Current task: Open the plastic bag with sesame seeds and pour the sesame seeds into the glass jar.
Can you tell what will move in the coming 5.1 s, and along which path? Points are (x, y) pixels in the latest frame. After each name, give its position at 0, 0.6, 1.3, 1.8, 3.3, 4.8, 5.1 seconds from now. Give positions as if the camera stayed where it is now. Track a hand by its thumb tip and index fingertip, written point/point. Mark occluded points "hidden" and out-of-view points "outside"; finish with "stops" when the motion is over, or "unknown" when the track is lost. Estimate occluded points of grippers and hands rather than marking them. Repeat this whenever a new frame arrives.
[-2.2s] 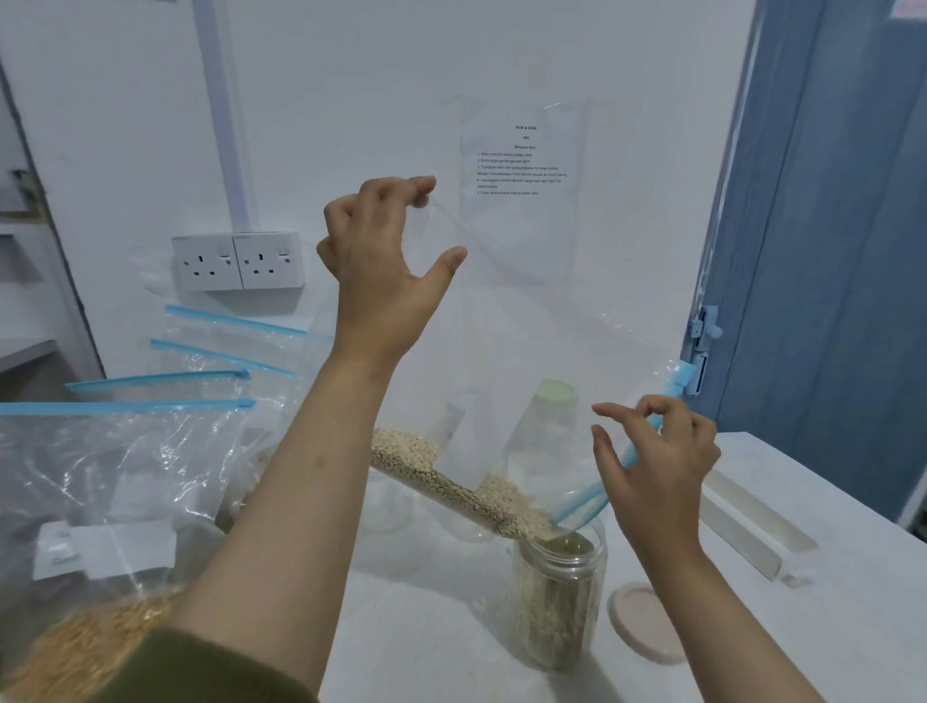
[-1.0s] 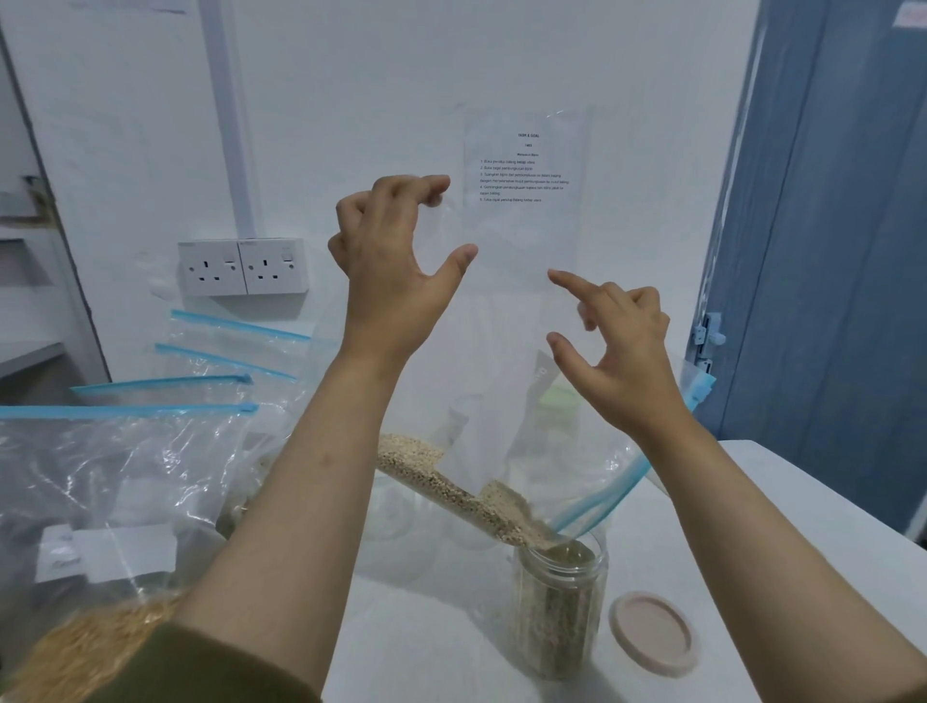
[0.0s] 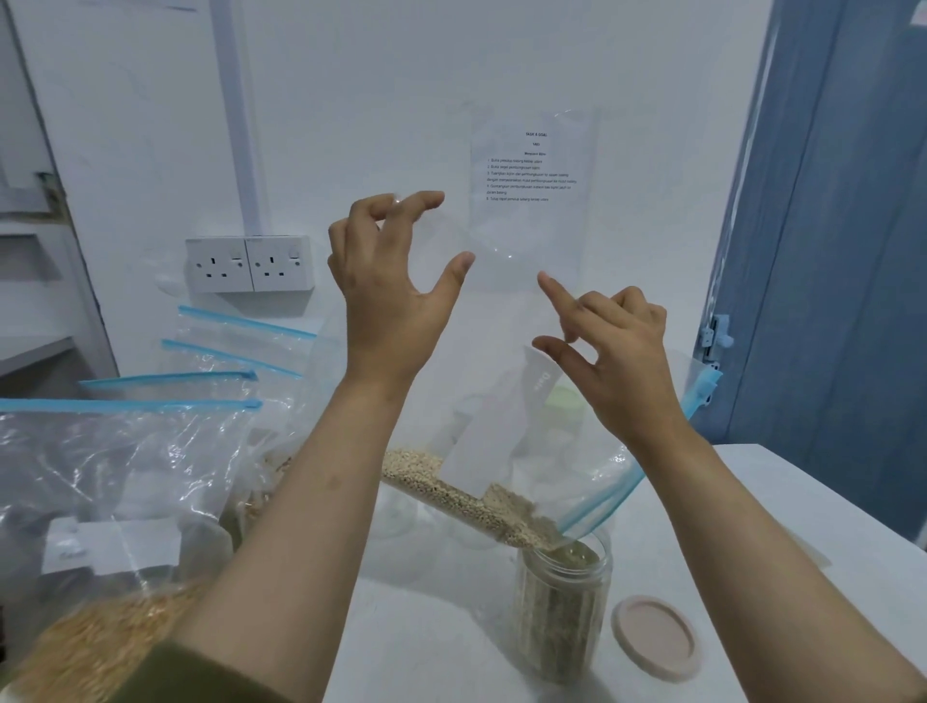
clear zip bag for sesame seeds: (507, 394) (490, 390) (490, 389) (488, 384) (498, 379) (507, 379) (509, 379)
left hand: (466, 251)/(435, 200) (415, 432)/(354, 392) (398, 422)/(316, 392) (396, 413)/(313, 382) (405, 410)/(326, 371) (415, 398)/(334, 354) (414, 398)/(332, 353)
right hand: (541, 332)/(546, 276) (543, 329)/(551, 276) (549, 335)/(560, 276) (545, 329)/(559, 269) (559, 331)/(573, 271) (575, 330)/(593, 269) (575, 331)/(599, 268)

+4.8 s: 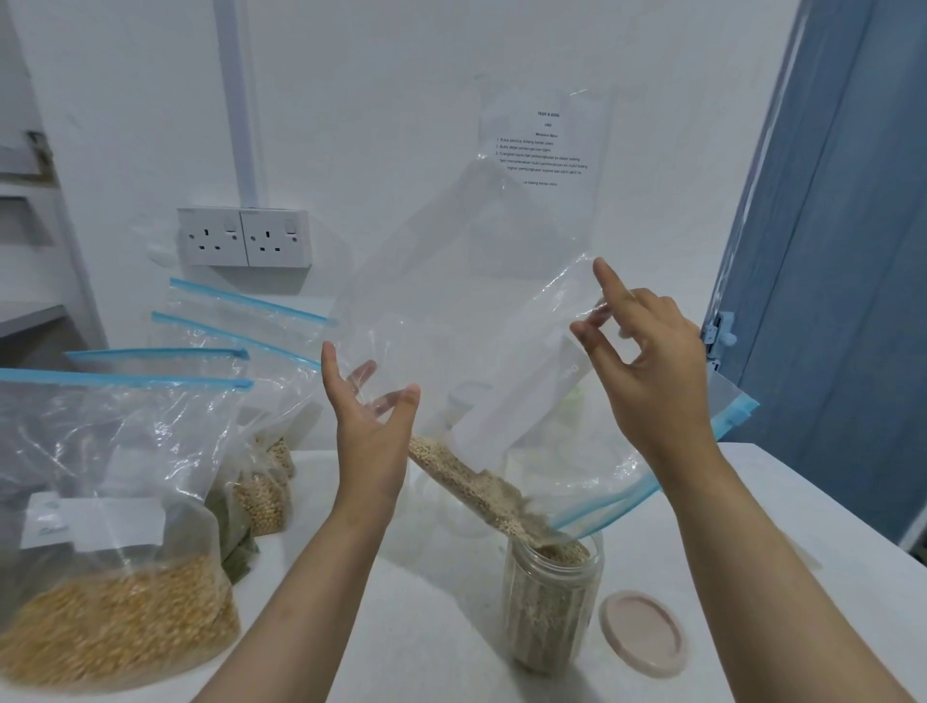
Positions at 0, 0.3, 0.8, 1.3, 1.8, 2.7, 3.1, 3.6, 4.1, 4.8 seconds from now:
clear zip bag for sesame seeds: (510, 370) (512, 370) (512, 366) (516, 366) (518, 365) (519, 361) (516, 365) (538, 363) (545, 365) (548, 367)
left hand: (413, 385)/(330, 335) (412, 384)/(328, 334) (411, 388)/(328, 334) (412, 385)/(329, 334) (408, 381)/(332, 328) (407, 383)/(333, 328) (408, 384)/(336, 329) (435, 404)/(372, 362) (425, 401)/(369, 366) (431, 394)/(370, 357)
right hand: (583, 322)/(606, 258) (583, 323)/(613, 258) (586, 323)/(623, 257) (588, 324)/(627, 262) (600, 323)/(639, 261) (606, 320)/(648, 256) (604, 319)/(641, 257) (618, 324)/(632, 273) (617, 320)/(621, 277) (631, 318)/(641, 267)

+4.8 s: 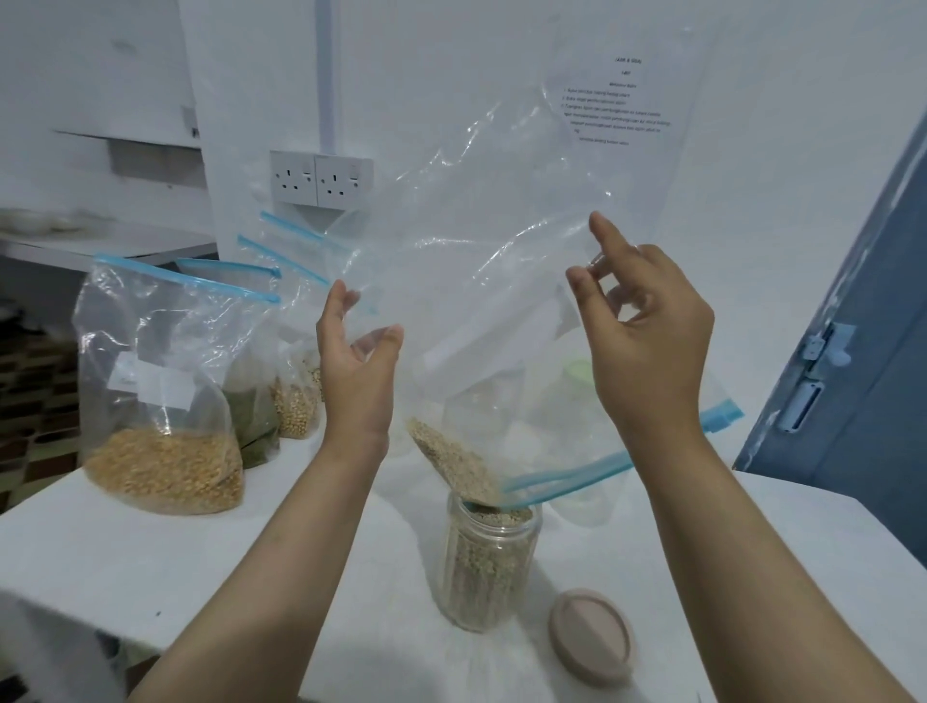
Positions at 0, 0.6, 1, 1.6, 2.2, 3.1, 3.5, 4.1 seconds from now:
clear zip bag for sesame seeds: (500, 316) (509, 321) (506, 315) (508, 315) (523, 312) (541, 330) (555, 341) (568, 343)
left hand: (392, 326)/(342, 280) (400, 325)/(348, 278) (401, 321)/(347, 271) (405, 319)/(352, 268) (415, 313)/(363, 258) (435, 307)/(392, 244) (454, 306)/(419, 236) (464, 306)/(431, 232)
right hand: (582, 269)/(604, 212) (584, 272)/(592, 222) (584, 290)/(594, 230) (584, 291)/(603, 231) (606, 294)/(627, 238) (633, 322)/(659, 267) (633, 354)/(656, 306) (648, 368)/(675, 321)

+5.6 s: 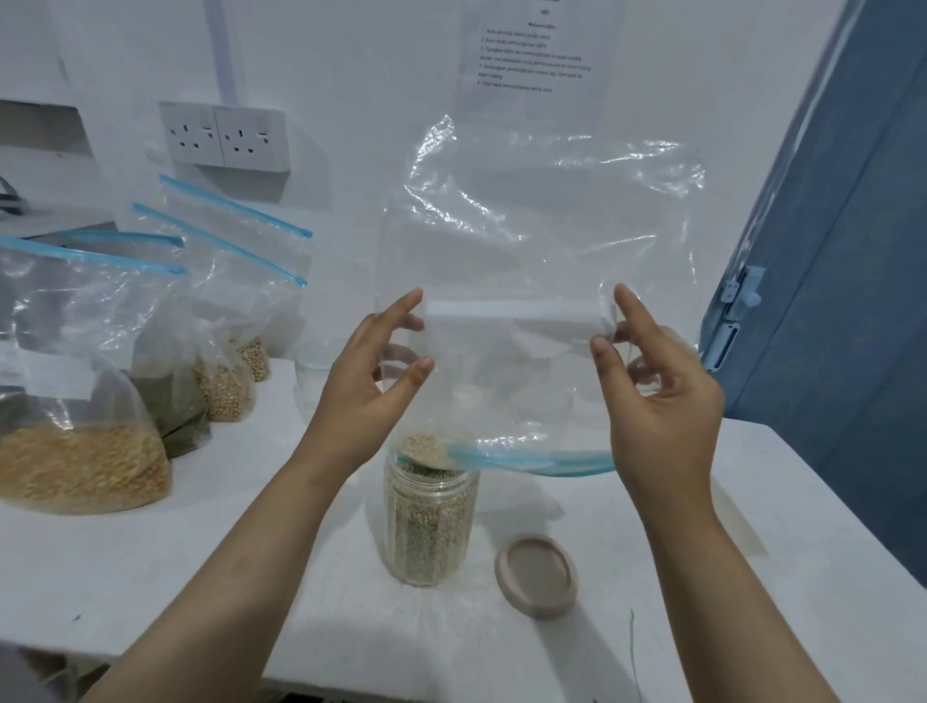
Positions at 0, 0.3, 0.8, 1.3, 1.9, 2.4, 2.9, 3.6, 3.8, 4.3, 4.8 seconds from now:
clear zip bag for sesame seeds: (524, 312) (524, 319) (529, 337) (531, 340) (530, 345) (531, 357) (532, 359) (527, 362) (524, 361) (528, 365) (526, 370)
left hand: (427, 360)/(419, 293) (428, 358)/(423, 291) (435, 352)/(430, 285) (435, 342)/(428, 276) (439, 336)/(432, 269) (437, 400)/(429, 310) (425, 390)/(425, 311) (422, 402)/(425, 318) (422, 403)/(424, 319) (426, 423)/(432, 331) (415, 417)/(440, 346)
right hand: (598, 346)/(621, 290) (601, 346)/(626, 293) (609, 349)/(629, 299) (613, 349)/(637, 300) (616, 348)/(645, 299) (621, 357)/(647, 312) (619, 351)/(643, 308) (614, 339)/(636, 296) (614, 338)/(635, 296) (613, 340)/(640, 297) (609, 347)/(630, 304)

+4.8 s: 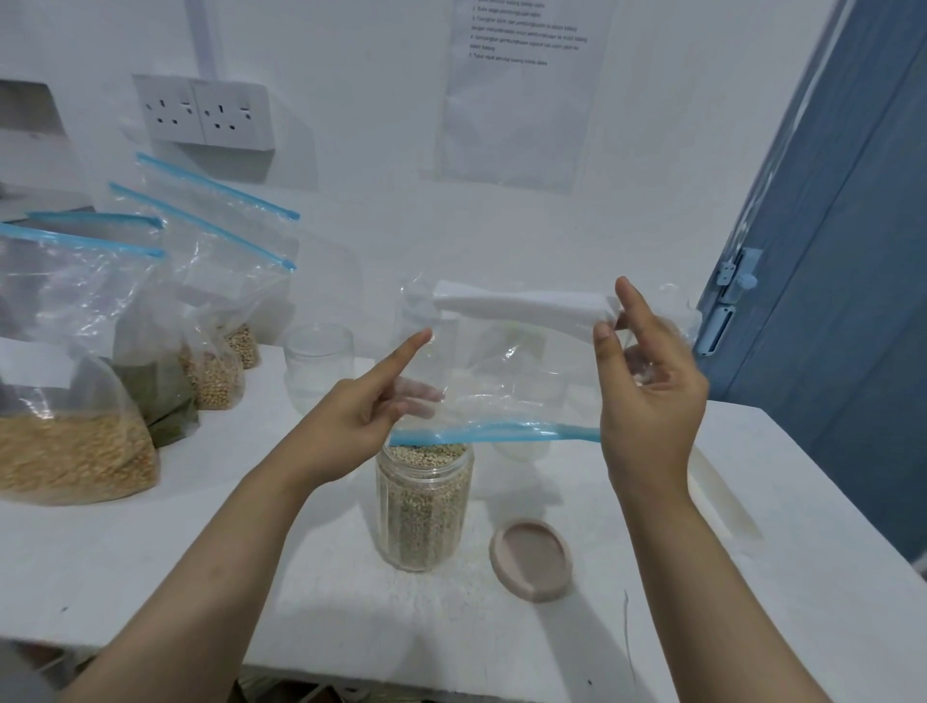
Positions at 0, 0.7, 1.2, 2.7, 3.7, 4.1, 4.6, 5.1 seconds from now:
clear zip bag for sesame seeds: (521, 352) (523, 361) (612, 403) (586, 475) (683, 484) (677, 467) (690, 469) (690, 469)
long white box: (720, 493) (720, 493) (720, 493) (701, 460) (738, 473) (702, 452) (696, 460) (696, 460)
left hand: (407, 402)/(432, 329) (431, 372)/(422, 303) (512, 353)/(552, 300) (551, 398)/(539, 336) (692, 506)/(659, 478) (669, 498)/(639, 462) (641, 467)/(619, 426) (466, 435)/(453, 405)
right hand: (606, 328)/(628, 283) (610, 332)/(635, 286) (722, 369)/(745, 327) (680, 500)/(702, 442) (751, 510)/(776, 470) (712, 489)/(734, 448) (713, 482)/(719, 439) (497, 569)/(515, 508)

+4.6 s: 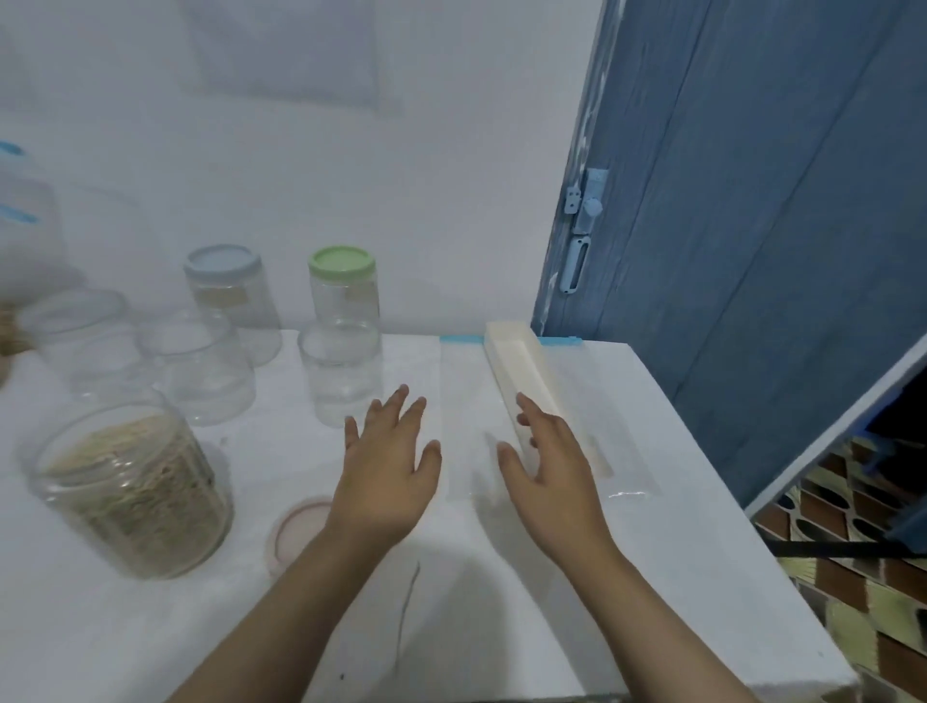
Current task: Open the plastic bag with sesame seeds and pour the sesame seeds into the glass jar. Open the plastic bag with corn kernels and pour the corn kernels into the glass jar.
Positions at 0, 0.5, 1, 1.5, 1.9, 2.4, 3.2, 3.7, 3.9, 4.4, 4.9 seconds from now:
ribbed glass jar: (133, 486) (133, 486) (116, 492) (96, 512) (137, 511) (116, 516) (121, 520) (125, 521) (133, 516) (88, 392) (64, 193)
pink jar lid: (297, 533) (295, 535) (113, 430) (99, 426) (124, 430) (130, 433) (106, 433) (112, 433) (116, 430) (41, 309) (35, 120)
left hand: (428, 429)/(416, 384) (152, 422)/(167, 382) (66, 443)/(90, 374) outside/(78, 382) (54, 438)/(92, 394) (15, 438)/(94, 388) (42, 428)/(77, 388) (70, 416)/(91, 380) (78, 414)/(108, 377) outside/(15, 261) outside/(6, 79)
right hand: (502, 438)/(518, 389) (255, 564)/(305, 487) (51, 449)/(164, 370) (108, 402)/(158, 351) (155, 422)/(128, 380) (187, 402)/(160, 410) (172, 408)/(156, 399) (150, 407)/(142, 379) (123, 422)/(147, 393) (71, 300)/(69, 250) (68, 122)/(69, 92)

